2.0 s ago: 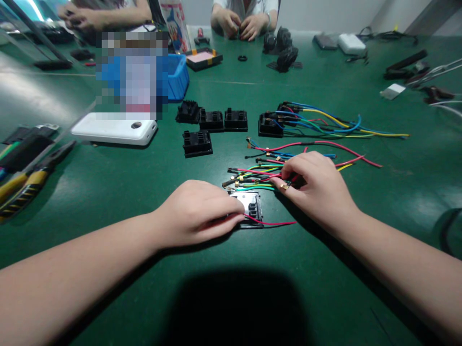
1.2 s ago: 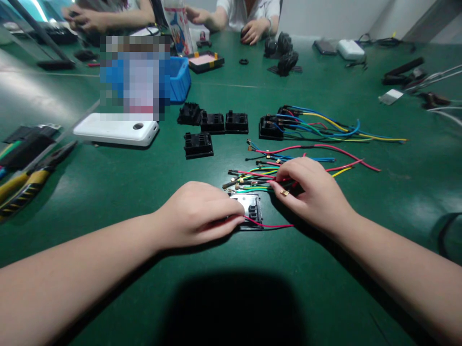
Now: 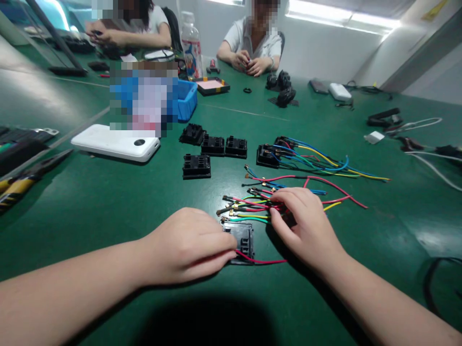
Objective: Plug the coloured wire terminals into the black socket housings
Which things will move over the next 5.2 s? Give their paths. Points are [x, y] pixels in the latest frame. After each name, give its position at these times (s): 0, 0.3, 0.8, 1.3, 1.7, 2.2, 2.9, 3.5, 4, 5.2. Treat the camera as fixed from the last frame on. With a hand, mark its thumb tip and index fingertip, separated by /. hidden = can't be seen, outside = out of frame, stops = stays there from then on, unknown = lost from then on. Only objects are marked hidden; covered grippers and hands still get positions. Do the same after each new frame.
right hand: [273, 211]/[270, 203] [272, 214]/[266, 213] [269, 212]/[264, 196] [269, 214]/[263, 206] [268, 214]/[264, 205] [269, 214]/[262, 197] [276, 211]/[271, 203] [284, 211]/[275, 212] [277, 211]/[271, 207] [279, 211]/[272, 182]

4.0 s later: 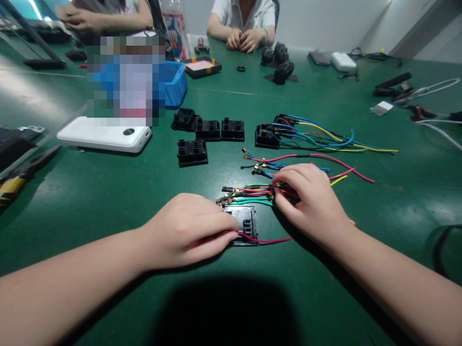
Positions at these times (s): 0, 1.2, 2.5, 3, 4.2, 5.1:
black socket housing with red wire: [242, 226] [243, 225] [242, 225] [241, 225] [241, 225] [240, 216]
blue wire with brass terminal: hidden [282, 153] [264, 204] [273, 228] [280, 208] [259, 212]
bunch of loose coloured wires: [275, 187] [278, 186] [288, 181] [288, 182] [290, 174] [288, 178]
left hand: [236, 234]/[238, 234] [235, 234]/[238, 235] [234, 233]/[238, 232] [234, 233]/[237, 232] [236, 235]/[238, 231] [233, 223]/[229, 221]
right hand: [278, 191]/[272, 187] [281, 190]/[271, 158] [276, 204]/[261, 192] [270, 216]/[280, 222] [281, 206]/[273, 199] [262, 216]/[274, 236]

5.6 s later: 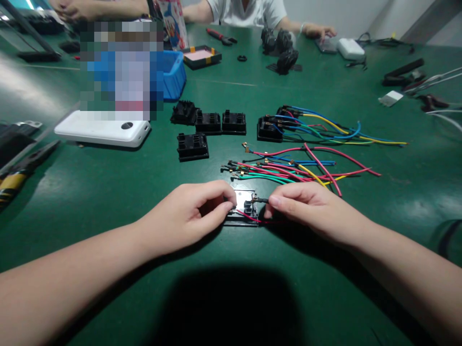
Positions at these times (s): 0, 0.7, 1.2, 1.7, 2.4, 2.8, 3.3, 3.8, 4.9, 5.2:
black socket housing with red wire: [243, 208] [242, 208] [240, 209] [243, 210] [244, 210] [248, 219] [250, 223] stops
blue wire with brass terminal: [263, 201] [260, 208] [259, 209] [260, 211] [260, 215] [263, 227] [267, 227] [265, 230] stops
left hand: [232, 206]/[233, 210] [232, 205]/[235, 211] [229, 213]/[237, 205] [229, 216]/[244, 212] [229, 219]/[244, 217] [232, 228]/[250, 228] [232, 234]/[253, 239] [232, 232]/[253, 237] [236, 239]/[254, 235] [235, 238]/[253, 237]
right hand: [267, 200]/[268, 221] [262, 210]/[276, 228] [262, 212]/[278, 228] [262, 213]/[279, 229] [261, 217]/[279, 231] [263, 231]/[275, 251] [267, 233]/[288, 252] [267, 242]/[283, 257] [265, 237]/[297, 244] [265, 236]/[296, 245]

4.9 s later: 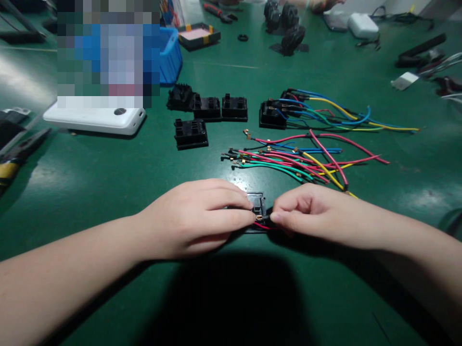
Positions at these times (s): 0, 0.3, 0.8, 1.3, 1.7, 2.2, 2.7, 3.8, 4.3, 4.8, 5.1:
right hand: [268, 226]/[301, 232] [268, 225]/[300, 233] [266, 229]/[294, 243] [267, 227]/[297, 238] [266, 227]/[284, 247] [267, 229]/[297, 234] [262, 223]/[297, 231] [264, 223]/[296, 230] stops

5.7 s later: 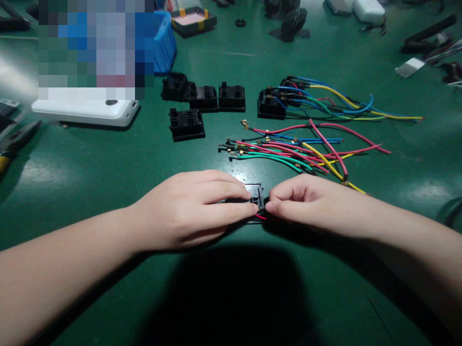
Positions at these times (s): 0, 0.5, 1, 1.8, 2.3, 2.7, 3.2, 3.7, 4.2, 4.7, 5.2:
right hand: [264, 215]/[294, 219] [265, 216]/[297, 218] [259, 214]/[296, 219] [258, 215]/[298, 220] [264, 212]/[287, 222] [267, 215]/[286, 223] [267, 216]/[287, 224] [266, 216]/[286, 224] [264, 216]/[284, 223] [259, 210]/[282, 221] [258, 213]/[281, 220]

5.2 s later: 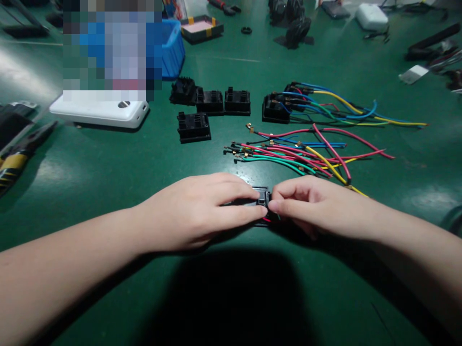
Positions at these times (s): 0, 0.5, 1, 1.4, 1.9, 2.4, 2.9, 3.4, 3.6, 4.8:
black socket housing with red wire: [259, 204] [254, 200] [255, 193] [253, 188] [255, 185] [254, 187] [253, 189] [256, 191] stops
left hand: [239, 218]/[263, 215] [245, 209]/[252, 185] [247, 212]/[258, 191] [249, 205]/[252, 167] [256, 201]/[255, 161] [251, 202]/[258, 171] [249, 203]/[259, 177] [255, 214]/[262, 179] [252, 208]/[261, 180] [250, 207]/[260, 182]
right hand: [262, 214]/[285, 221] [261, 210]/[280, 222] [264, 210]/[285, 225] [269, 206]/[277, 214] [263, 205]/[283, 209] [262, 206]/[283, 210] [262, 210]/[284, 214] [264, 209]/[288, 213] stops

